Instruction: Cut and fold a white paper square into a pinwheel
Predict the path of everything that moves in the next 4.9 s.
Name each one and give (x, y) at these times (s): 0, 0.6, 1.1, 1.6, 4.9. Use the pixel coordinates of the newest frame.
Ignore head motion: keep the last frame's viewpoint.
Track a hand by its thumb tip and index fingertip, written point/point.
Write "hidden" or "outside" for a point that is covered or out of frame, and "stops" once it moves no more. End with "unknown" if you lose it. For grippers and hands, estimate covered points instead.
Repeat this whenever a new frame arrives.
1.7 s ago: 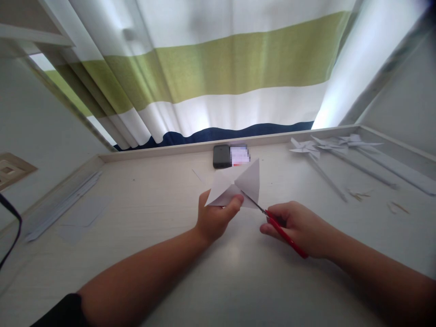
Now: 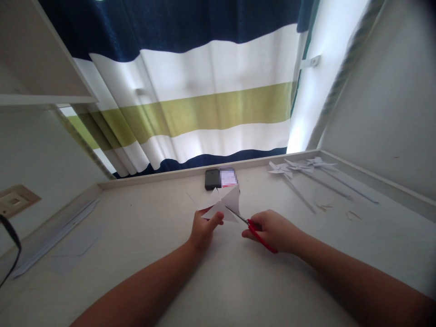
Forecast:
white paper square: (224, 203) (214, 197) (226, 205) stops
red-handled scissors: (252, 228) (251, 220) (263, 197) (260, 197) (263, 197)
left hand: (223, 211)/(224, 211) (208, 197)/(209, 196) (223, 211)/(219, 202) (218, 201)/(218, 199) (221, 205)/(219, 199)
right hand: (241, 235)/(260, 238) (243, 226)/(256, 227) (268, 198)/(270, 198) (264, 198)/(267, 199) (234, 309)/(222, 261)

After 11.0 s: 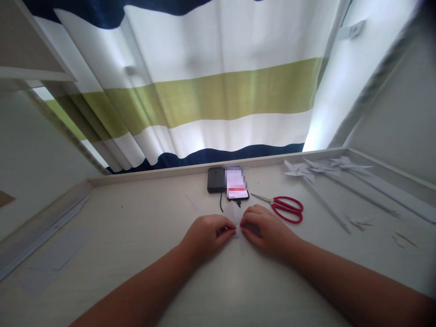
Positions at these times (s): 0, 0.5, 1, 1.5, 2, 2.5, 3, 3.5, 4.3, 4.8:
left hand: (233, 233)/(235, 232) (234, 232)/(235, 232) (234, 230)/(233, 229) (234, 230)/(234, 232) (233, 230)/(233, 231) (233, 229)/(234, 232) (233, 229)/(233, 232) (238, 253)/(236, 240) (242, 266)/(241, 244) (242, 267)/(241, 246)

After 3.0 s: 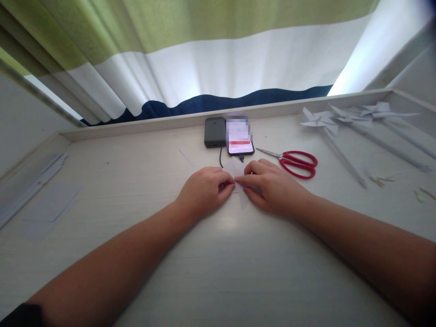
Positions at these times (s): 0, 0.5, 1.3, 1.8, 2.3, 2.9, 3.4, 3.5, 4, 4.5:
left hand: (233, 185)/(232, 188) (237, 208)/(235, 196) (241, 220)/(241, 200) (241, 221)/(241, 201) (242, 222)/(240, 204) (250, 224)/(239, 203) stops

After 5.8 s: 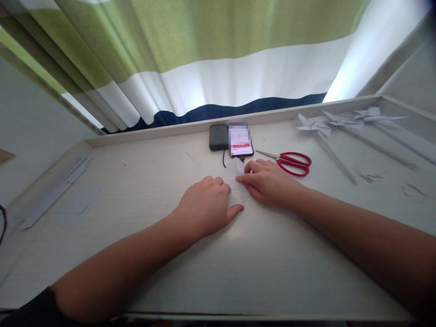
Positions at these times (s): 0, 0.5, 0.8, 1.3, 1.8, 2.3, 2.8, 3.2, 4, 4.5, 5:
left hand: (244, 205)/(228, 198) (238, 195)/(229, 186) (240, 200)/(231, 195) (239, 200)/(232, 196) (237, 201)/(232, 196) (243, 205)/(237, 190) (253, 217)/(245, 189) (252, 216)/(245, 192) stops
right hand: (245, 184)/(236, 181) (246, 184)/(236, 181) (246, 184)/(237, 180) (247, 184)/(237, 181) (248, 183)/(236, 179) (246, 183)/(238, 181) (247, 180)/(252, 170) (248, 177)/(250, 171) (250, 176)/(250, 170) (253, 176)/(251, 173) (250, 180)/(241, 177)

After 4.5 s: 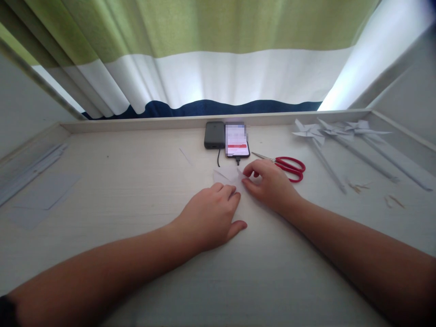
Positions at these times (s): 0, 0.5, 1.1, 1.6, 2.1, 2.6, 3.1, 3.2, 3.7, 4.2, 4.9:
left hand: (245, 224)/(240, 199) (245, 224)/(240, 199) (246, 223)/(240, 199) (245, 222)/(240, 199) (245, 221)/(240, 199) (243, 215)/(239, 199) stops
right hand: (248, 179)/(247, 177) (245, 183)/(236, 180) (245, 181)/(238, 180) (249, 178)/(241, 177) (247, 179)/(241, 178) (247, 180)/(242, 181) (246, 179)/(242, 182) (246, 178)/(242, 181) (249, 177)/(244, 171) (249, 178)/(243, 175) (247, 181)/(240, 181)

